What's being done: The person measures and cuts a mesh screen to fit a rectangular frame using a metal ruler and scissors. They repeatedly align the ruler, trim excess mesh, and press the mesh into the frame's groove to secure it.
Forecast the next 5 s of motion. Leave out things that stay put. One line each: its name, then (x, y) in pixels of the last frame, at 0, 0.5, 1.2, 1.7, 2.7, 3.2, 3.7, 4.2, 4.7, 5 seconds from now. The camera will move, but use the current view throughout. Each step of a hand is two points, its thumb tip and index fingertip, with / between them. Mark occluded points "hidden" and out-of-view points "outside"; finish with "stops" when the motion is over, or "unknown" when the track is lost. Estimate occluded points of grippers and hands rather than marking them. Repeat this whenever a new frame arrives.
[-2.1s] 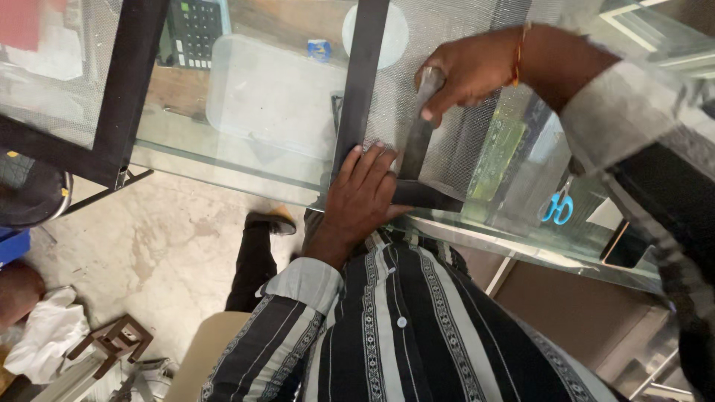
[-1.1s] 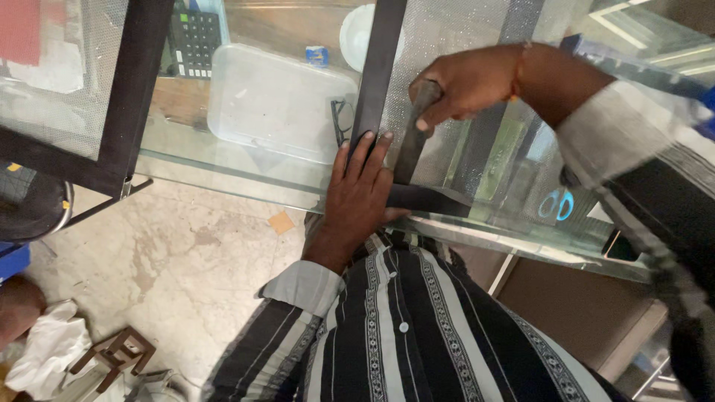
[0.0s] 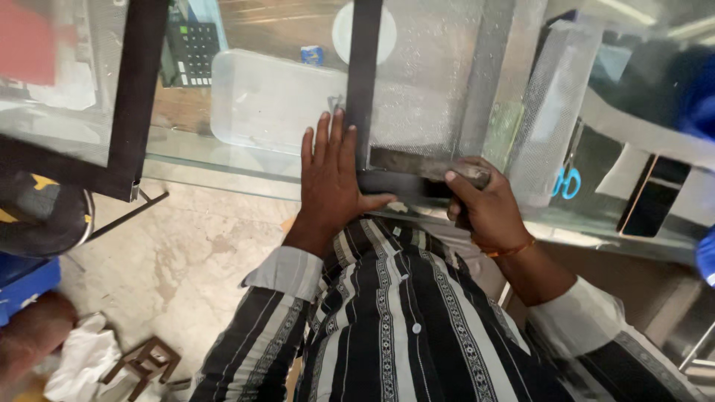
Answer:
metal try square ruler: (430, 166) (423, 173) (431, 174) (423, 174) (424, 171) (463, 127) (464, 110) (446, 121) (400, 121) (393, 119)
narrow black frame with mesh screen: (430, 50) (417, 73) (423, 64) (422, 62) (419, 61) (425, 47) (423, 51) (402, 60) (399, 62) (396, 61)
left hand: (395, 201)/(349, 127) (388, 203)/(342, 125) (396, 200)/(351, 119) (395, 198)/(350, 119) (395, 194)/(349, 116) (400, 191)/(350, 114) (426, 198)/(421, 161) (407, 190)/(380, 161) (406, 182)/(370, 167) (407, 179)/(365, 159)
right hand: (449, 173)/(450, 166) (435, 177)/(432, 171) (449, 183)/(449, 181) (427, 184)/(426, 181) (429, 180)/(421, 174) (478, 143)/(481, 139) (465, 96)/(490, 86) (456, 106)/(475, 110) (408, 105)/(430, 101) (394, 108)/(423, 111)

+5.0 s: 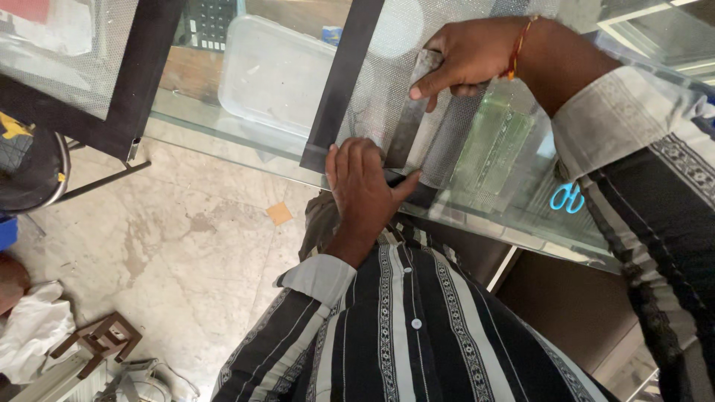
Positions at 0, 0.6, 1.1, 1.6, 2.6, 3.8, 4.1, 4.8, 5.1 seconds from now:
metal try square ruler: (413, 112) (402, 155) (557, 234) (488, 185) (475, 190) stops
blue-handled scissors: (570, 188) (570, 188) (570, 188) (570, 188) (534, 187) (396, 229) (400, 228) (406, 226) (406, 215)
narrow black frame with mesh screen: (422, 54) (426, 54) (421, 64) (391, 54) (376, 39) (366, 43) stops
left hand: (414, 174)/(377, 149) (414, 177)/(375, 147) (379, 202)/(383, 166) (385, 187)/(382, 152) (402, 181)/(422, 133) (396, 172)/(394, 154) (407, 173)/(387, 159) (401, 171)/(384, 159) (393, 163)/(393, 159)
right hand: (415, 101)/(441, 109) (404, 153)/(422, 144) (586, 219)/(582, 227) (497, 181)/(519, 173) (511, 201)/(538, 199) (379, 245)/(397, 235) (385, 243)/(401, 235) (391, 243)/(409, 230) (393, 233)/(413, 222)

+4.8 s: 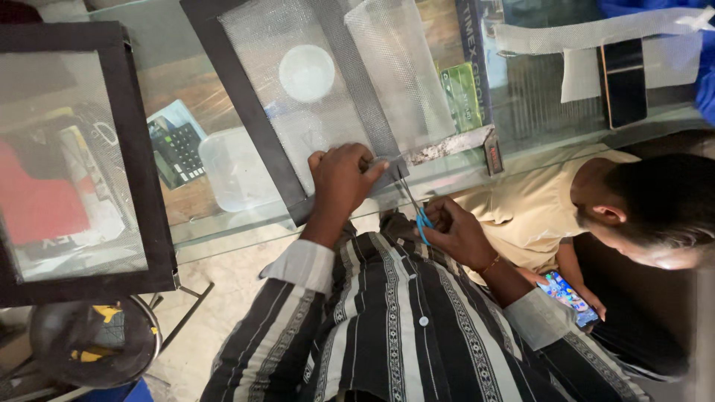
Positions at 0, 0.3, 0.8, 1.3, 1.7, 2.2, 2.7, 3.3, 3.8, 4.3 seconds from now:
blue-handled scissors: (417, 209) (411, 200) (406, 199) (398, 195) (398, 191) (397, 192) (398, 192) (395, 188) (394, 186) (396, 182)
right hand: (418, 231)/(427, 211) (414, 222)/(426, 202) (406, 220)/(422, 202) (396, 211)/(413, 198) (398, 208)/(412, 195) (392, 206)/(406, 201) (394, 207)/(408, 202) (388, 203)/(406, 198) (388, 200)/(405, 196) (392, 197)/(407, 195)

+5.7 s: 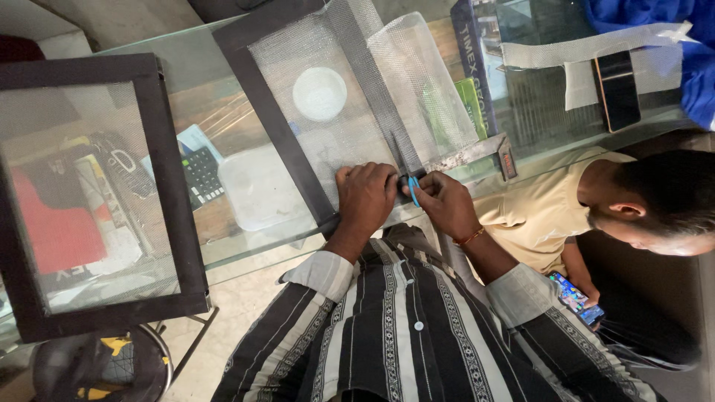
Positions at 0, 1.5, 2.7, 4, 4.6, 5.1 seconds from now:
blue-handled scissors: (409, 176) (404, 158) (393, 138) (396, 132) (393, 124) (393, 119)
right hand: (406, 190)/(420, 193) (404, 170)/(425, 172) (393, 145)/(411, 144) (391, 142)/(411, 157) (388, 134)/(410, 149) (391, 134)/(412, 140)

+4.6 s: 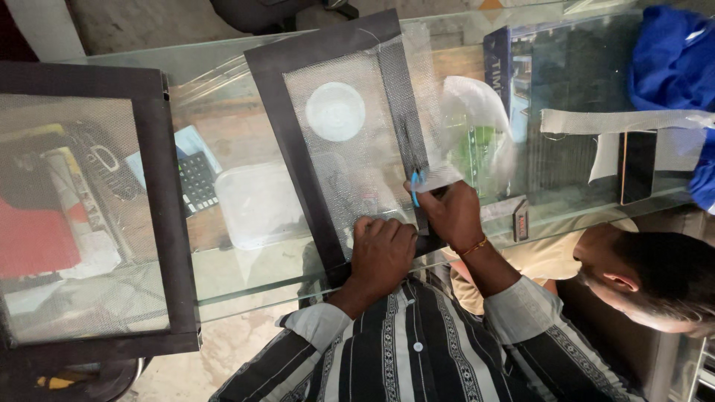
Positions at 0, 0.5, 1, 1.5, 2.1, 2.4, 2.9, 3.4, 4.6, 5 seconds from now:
blue-handled scissors: (414, 175) (414, 166) (414, 153) (415, 152) (425, 145) (423, 145) (422, 144) (413, 135) (411, 119) (405, 112)
strip of excess mesh: (428, 112) (428, 112) (428, 112) (428, 112) (428, 112) (428, 112) (428, 112) (426, 98) (428, 93) (420, 79)
right hand: (409, 187)/(428, 203) (410, 183)/(430, 191) (410, 168)/(426, 164) (409, 167)/(425, 156) (426, 158)/(426, 161) (426, 153)/(428, 164) (421, 155)/(425, 166) (409, 147)/(423, 152) (407, 130)/(426, 121) (404, 124)/(422, 114)

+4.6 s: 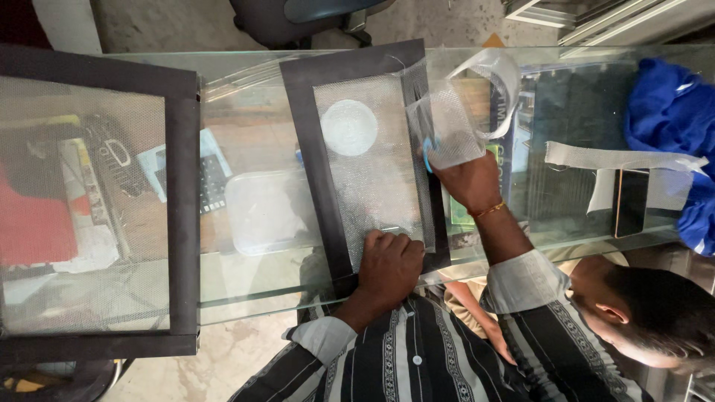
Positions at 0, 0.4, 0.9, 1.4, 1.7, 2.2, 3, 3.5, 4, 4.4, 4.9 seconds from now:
blue-handled scissors: (426, 143) (420, 136) (417, 126) (420, 125) (420, 123) (413, 106) (423, 98) (515, 169) (513, 239) (466, 255) (452, 247)
narrow black frame with mesh screen: (366, 160) (366, 160) (371, 160) (371, 161) (370, 160) (371, 160) (371, 162) (367, 163) (370, 166) (380, 177) (383, 180)
strip of excess mesh: (445, 121) (438, 107) (436, 87) (431, 96) (439, 93) (426, 64) (381, 26) hidden hidden hidden hidden
left hand: (420, 254)/(419, 250) (422, 254)/(419, 249) (420, 254)/(418, 250) (421, 253)/(418, 249) (419, 253)/(417, 249) (421, 255)/(418, 250) (420, 254)/(418, 251) (417, 258)/(423, 249) (420, 264)/(421, 241) (417, 275)/(412, 251) (416, 271)/(412, 249)
right hand: (421, 153)/(439, 146) (418, 147)/(436, 139) (413, 137)/(431, 134) (415, 137)/(432, 125) (416, 134)/(433, 126) (409, 115)/(430, 115) (417, 108)/(441, 111) (505, 184)/(524, 172) (510, 251)/(517, 221) (483, 274)/(478, 245) (470, 261)/(459, 237)

